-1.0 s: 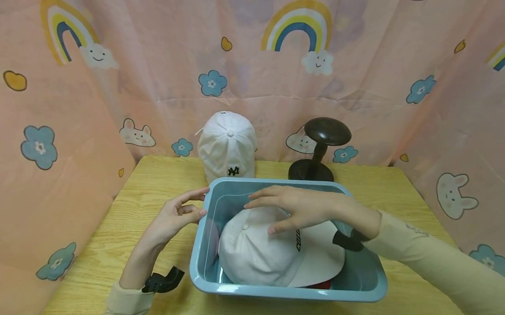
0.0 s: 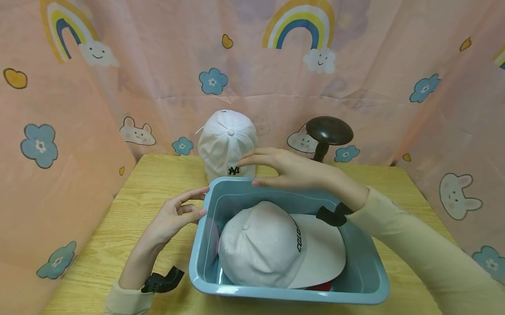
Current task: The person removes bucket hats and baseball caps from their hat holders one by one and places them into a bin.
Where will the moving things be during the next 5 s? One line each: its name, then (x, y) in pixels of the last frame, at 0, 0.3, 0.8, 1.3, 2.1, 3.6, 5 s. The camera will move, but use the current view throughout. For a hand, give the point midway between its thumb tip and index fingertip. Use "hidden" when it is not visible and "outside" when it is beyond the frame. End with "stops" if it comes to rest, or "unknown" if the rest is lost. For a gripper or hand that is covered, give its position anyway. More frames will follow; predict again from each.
right hand: (252, 175) (250, 165) (246, 152) (242, 143) (236, 136) (234, 134) (240, 118)

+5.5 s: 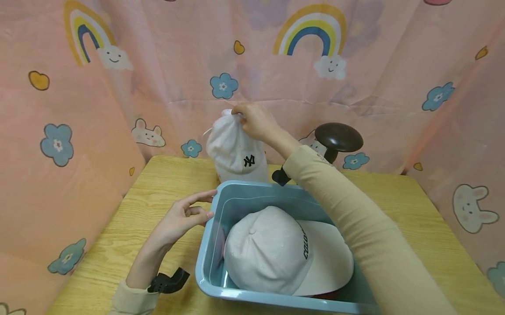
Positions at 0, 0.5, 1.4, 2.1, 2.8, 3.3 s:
white baseball cap with NY logo: (236, 146) (236, 144) (234, 141) (243, 137) (250, 136) (252, 133)
right hand: (245, 116) (244, 114) (247, 107) (259, 101) (268, 96) (274, 91)

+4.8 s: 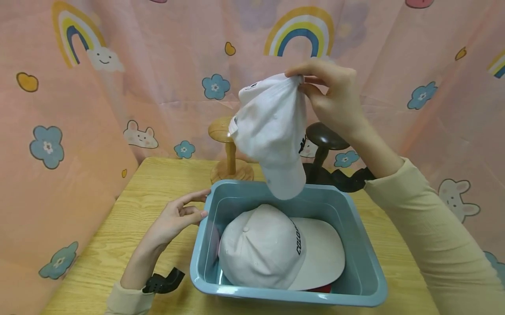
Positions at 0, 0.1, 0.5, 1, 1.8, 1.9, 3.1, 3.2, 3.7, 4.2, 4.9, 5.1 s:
white baseball cap with NY logo: (271, 131) (274, 135) (281, 151) (290, 171) (298, 209) (296, 214) (270, 242) (269, 243) (264, 242) (265, 246) stops
right hand: (301, 81) (304, 84) (312, 99) (328, 119) (333, 166) (331, 172) (279, 205) (275, 207) (260, 226) (255, 236) (255, 244) (255, 246)

